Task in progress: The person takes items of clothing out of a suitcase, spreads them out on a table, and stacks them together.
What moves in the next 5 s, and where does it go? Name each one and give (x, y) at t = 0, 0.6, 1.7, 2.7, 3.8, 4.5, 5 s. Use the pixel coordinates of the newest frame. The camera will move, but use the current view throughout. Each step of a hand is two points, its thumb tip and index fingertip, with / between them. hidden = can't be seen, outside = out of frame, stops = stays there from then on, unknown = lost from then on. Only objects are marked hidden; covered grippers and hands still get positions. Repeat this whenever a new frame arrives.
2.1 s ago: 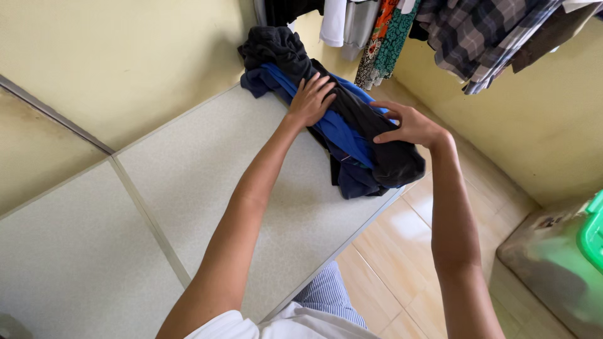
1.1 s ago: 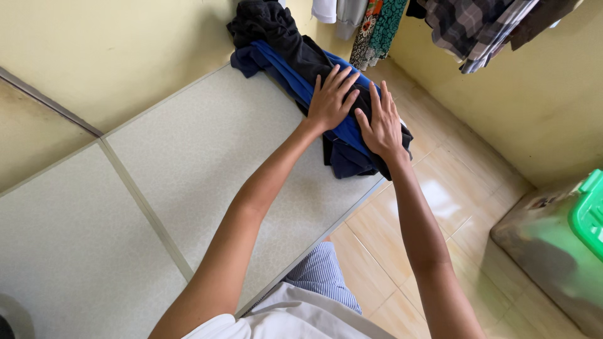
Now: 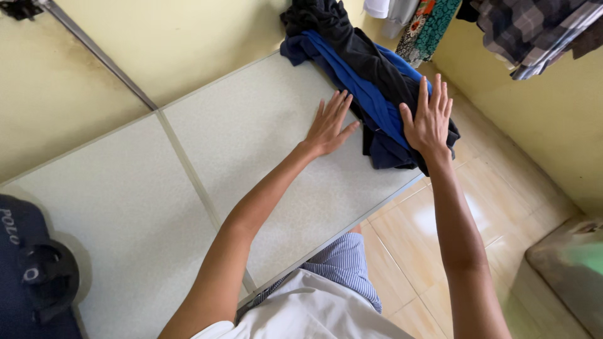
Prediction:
left hand: (358, 124)/(349, 94) (269, 164)/(264, 150) (205, 222)/(200, 216) (203, 256)/(195, 249) outside/(154, 336) outside outside
right hand: (401, 106)/(426, 78) (325, 155)/(326, 142) (288, 204)/(288, 195) (276, 211)/(269, 197) (223, 263)/(207, 254) (144, 316)/(125, 314) outside

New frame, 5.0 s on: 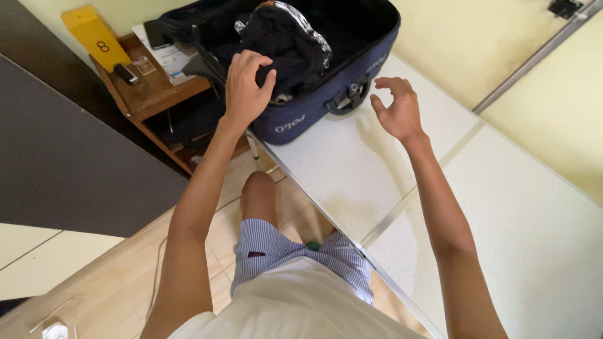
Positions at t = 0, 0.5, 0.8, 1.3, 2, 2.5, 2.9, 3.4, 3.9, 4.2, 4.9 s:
black shirt with white and orange print: (290, 42) (290, 42) (293, 50) (291, 48) (302, 36) (308, 23) (314, 12) (325, 8) (332, 9) outside (353, 10)
left hand: (272, 72)/(268, 65) (251, 21)/(239, 14) (264, 5)/(251, 4) (265, 30)/(252, 4) (273, 8)/(263, 5) (279, 14)/(262, 7) (278, 6)/outside outside outside outside outside
right hand: (374, 98)/(377, 84) (328, 36)/(333, 21) (329, 30)/(328, 28) (300, 36)/(301, 36) (324, 6)/(321, 7) (316, 29)/outside (337, 4)/outside (360, 1)/outside (367, 4)/outside outside (402, 9)/outside

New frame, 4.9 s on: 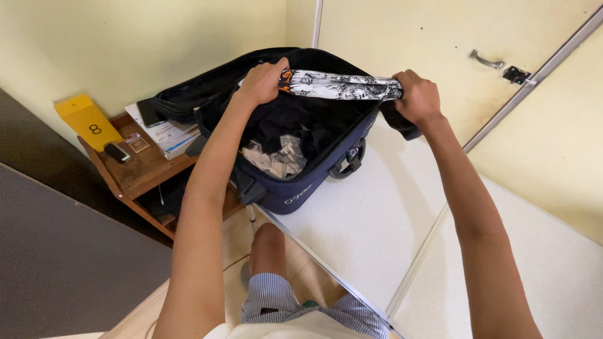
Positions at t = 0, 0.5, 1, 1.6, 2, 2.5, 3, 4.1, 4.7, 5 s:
black shirt with white and orange print: (339, 86) (357, 95) (384, 116) (419, 156) (439, 181) (471, 208) (484, 231) (486, 262) (490, 272) (509, 281)
left hand: (276, 83)/(282, 69) (297, 80)/(300, 75) (322, 89)/(333, 74) (361, 119)/(364, 111) (371, 141)/(381, 131) (402, 147)/(423, 142) (419, 198)/(419, 169) (422, 193)/(436, 186) (434, 197)/(442, 191) (450, 198)/(464, 194)
right hand: (396, 92)/(392, 80) (415, 114)/(413, 101) (433, 148)/(439, 134) (470, 196)/(478, 195) (500, 226)/(505, 227) (542, 264)/(538, 270) (569, 323)/(566, 288) outside/(579, 335) outside outside

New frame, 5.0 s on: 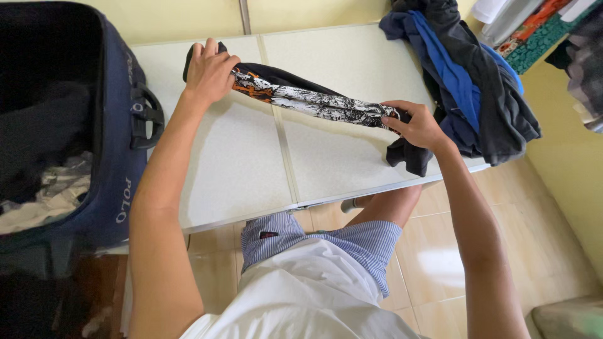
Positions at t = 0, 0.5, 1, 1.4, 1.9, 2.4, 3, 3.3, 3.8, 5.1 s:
black shirt with white and orange print: (309, 100) (344, 98) (384, 75) (414, 42) (455, 8) outside outside (493, 9) (494, 13) (482, 31)
left hand: (230, 74)/(235, 62) (271, 62)/(281, 51) (316, 29)/(332, 17) outside outside outside outside outside outside (520, 28)/(527, 17)
right hand: (384, 122)/(381, 108) (413, 128)/(414, 113) (452, 110)/(456, 93) (484, 81)/(482, 64) (522, 45)/(522, 27) (550, 24)/(554, 7) (549, 19)/(554, 7) (545, 22)/(549, 9) (528, 33)/(554, 11) (515, 51)/(546, 29)

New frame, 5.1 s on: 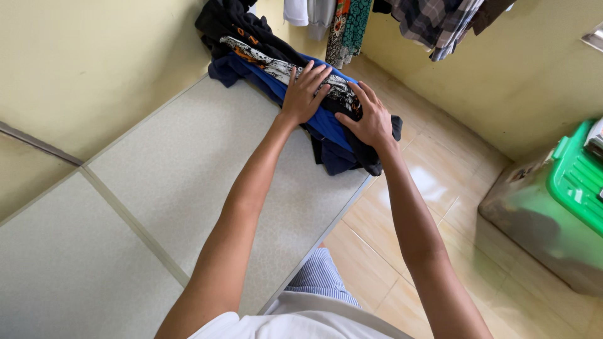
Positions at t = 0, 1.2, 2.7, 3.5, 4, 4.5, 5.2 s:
left hand: (329, 86)/(329, 67) (248, 197)/(242, 177) (142, 318)/(123, 309) (155, 323)/(135, 317) outside outside outside
right hand: (337, 117)/(350, 82) (317, 182)/(316, 169) (225, 252)/(216, 234) (222, 257)/(210, 242) (208, 277)/(191, 263) (192, 307)/(169, 297) outside/(130, 338)

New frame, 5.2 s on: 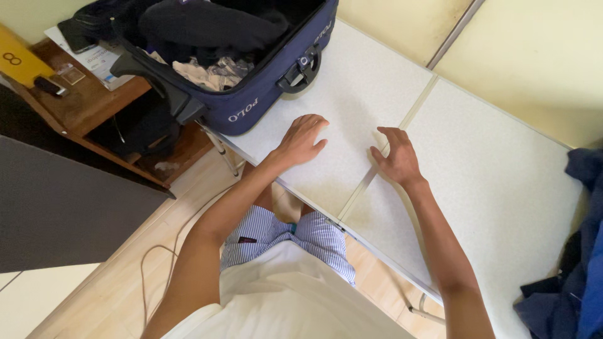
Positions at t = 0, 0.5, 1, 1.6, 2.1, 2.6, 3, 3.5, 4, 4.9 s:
plain dark navy garment: (212, 26) (212, 26) (212, 26) (212, 26) (217, 22) (230, 20) (239, 3) (239, 3) (235, 7) (220, 1)
left hand: (324, 141)/(326, 123) (294, 125)/(294, 107) (241, 84)/(242, 75) (168, 34)/(152, 6) (172, 31)/outside (171, 16)/outside (174, 4)/outside outside outside outside
right hand: (373, 150)/(380, 129) (342, 126)/(346, 103) (290, 76)/(291, 52) (238, 25)/outside (212, 26)/outside (233, 4)/outside outside (227, 9)/outside outside (227, 10)/outside

